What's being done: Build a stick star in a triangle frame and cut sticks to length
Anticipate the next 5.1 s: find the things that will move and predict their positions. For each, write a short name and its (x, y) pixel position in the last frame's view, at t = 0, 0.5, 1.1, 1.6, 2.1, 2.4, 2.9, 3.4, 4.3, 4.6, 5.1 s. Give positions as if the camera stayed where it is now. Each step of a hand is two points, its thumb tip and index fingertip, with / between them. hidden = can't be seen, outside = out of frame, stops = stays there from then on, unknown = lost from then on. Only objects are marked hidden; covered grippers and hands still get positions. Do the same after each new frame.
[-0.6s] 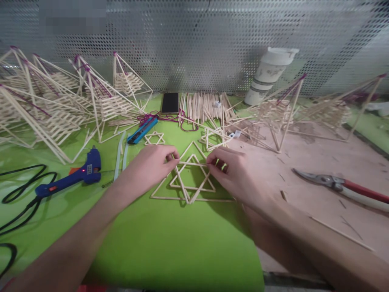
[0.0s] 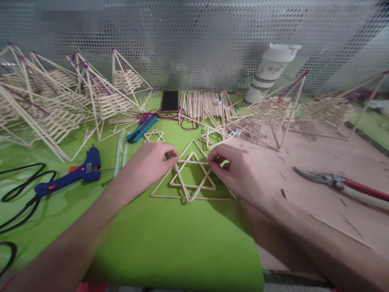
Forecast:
large wooden stick star: (193, 174) (193, 174) (210, 173) (228, 212) (198, 172) (193, 171) (193, 171) (192, 172) (193, 171) (193, 168) (191, 172)
left hand: (180, 159)/(179, 164) (180, 160)/(179, 165) (191, 158)/(188, 162) (214, 173)/(204, 169) (189, 166)/(185, 164) (186, 163)/(183, 164) (182, 162)/(181, 161) (184, 163)/(179, 163) (184, 167)/(183, 162) (184, 160)/(184, 157) (183, 169)/(183, 163)
right hand: (210, 163)/(207, 166) (209, 162)/(210, 165) (223, 151)/(225, 150) (209, 178)/(204, 174) (204, 159)/(204, 162) (207, 160)/(205, 162) (207, 161)/(205, 163) (208, 162)/(206, 164) (211, 163)/(206, 165) stops

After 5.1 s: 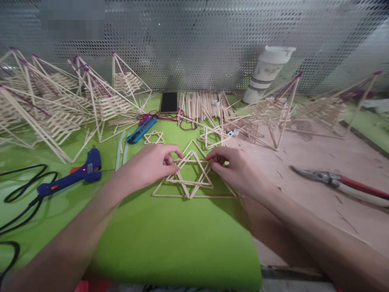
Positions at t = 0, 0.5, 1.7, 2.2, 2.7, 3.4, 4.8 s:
left hand: (182, 168)/(182, 163) (181, 160)/(182, 157) (181, 157)/(179, 162) (182, 157)/(178, 160) (181, 155)/(179, 159) (180, 155)/(179, 158) (156, 145)/(158, 136)
right hand: (210, 162)/(206, 165) (206, 157)/(208, 164) (206, 159)/(204, 161) (205, 163)/(204, 165) (205, 162)/(204, 166) (206, 162)/(205, 165) (222, 145)/(219, 148)

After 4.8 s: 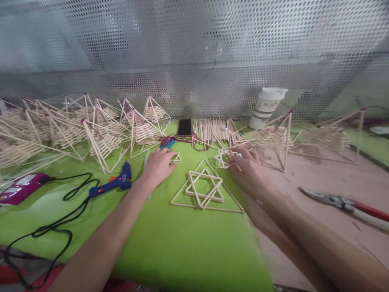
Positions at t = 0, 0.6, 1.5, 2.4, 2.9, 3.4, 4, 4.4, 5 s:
medium wooden stick star: (224, 161) (224, 161) (224, 161) (224, 161) (224, 161) (224, 161) (228, 168) stops
smaller wooden stick star: (226, 157) (226, 157) (232, 163) (257, 164) hidden hidden hidden hidden hidden
left hand: (174, 162)/(176, 154) (177, 164)/(175, 155) (178, 165)/(174, 156) (200, 210)/(214, 178) (201, 210)/(213, 177) (200, 210)/(215, 176) (203, 217)/(214, 169) (205, 214)/(216, 168) (206, 214)/(217, 169)
right hand: (230, 165)/(228, 168) (226, 169)/(227, 170) (231, 164)/(240, 168) (259, 169)/(262, 170) unknown

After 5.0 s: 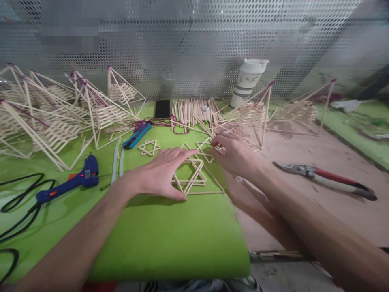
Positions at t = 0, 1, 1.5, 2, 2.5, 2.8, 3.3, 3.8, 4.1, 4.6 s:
medium wooden stick star: (207, 149) (206, 150) (206, 150) (206, 149) (207, 148) (208, 143) (188, 152) (186, 159) (185, 165) (186, 167)
left hand: (187, 199)/(197, 151) (186, 200)/(196, 150) (186, 200)/(197, 150) (186, 201)/(196, 149) (187, 201)/(196, 149) (186, 201)/(196, 149) (185, 149)/(184, 136) (180, 147)/(175, 148) (180, 153)/(174, 153) (180, 161)/(176, 155)
right hand: (211, 149)/(211, 147) (210, 150)/(210, 149) (211, 152)/(210, 153) (210, 153)/(211, 154) (213, 152)/(212, 156) (214, 147)/(215, 152) (196, 163)/(199, 165) (196, 168)/(193, 147) (192, 181)/(193, 156) (199, 171)/(196, 160)

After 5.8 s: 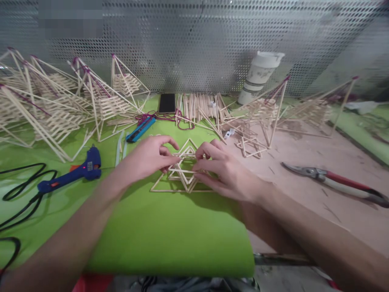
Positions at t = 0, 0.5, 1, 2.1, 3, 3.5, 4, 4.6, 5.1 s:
left hand: (182, 161)/(179, 154) (182, 163)/(180, 156) (182, 163)/(180, 157) (195, 191)/(196, 146) (192, 186)/(193, 152) (196, 190)/(196, 147) (198, 195)/(198, 149) (194, 193)/(198, 148) (195, 198)/(199, 147)
right hand: (195, 175)/(195, 177) (196, 177)/(195, 179) (196, 178)/(196, 179) (205, 157)/(200, 158) (208, 156)/(202, 158) stops

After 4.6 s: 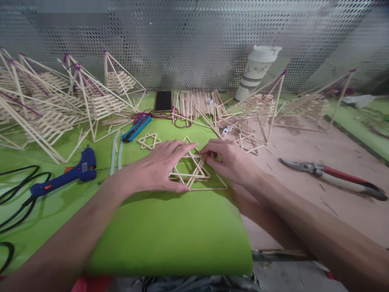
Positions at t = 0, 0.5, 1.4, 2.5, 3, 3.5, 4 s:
medium wooden stick star: (185, 166) (186, 166) (184, 163) (171, 142) (171, 142) (178, 144) (212, 165)
left hand: (191, 192)/(195, 146) (192, 197)/(196, 145) (187, 184)/(196, 140) (179, 155)/(171, 104) (181, 158)/(172, 105) (187, 168)/(176, 97) (214, 209)/(216, 127)
right hand: (206, 155)/(200, 158) (206, 155)/(200, 159) (205, 155)/(200, 157) (196, 177)/(190, 176) (195, 178)/(191, 177) (196, 165)/(191, 164) unknown

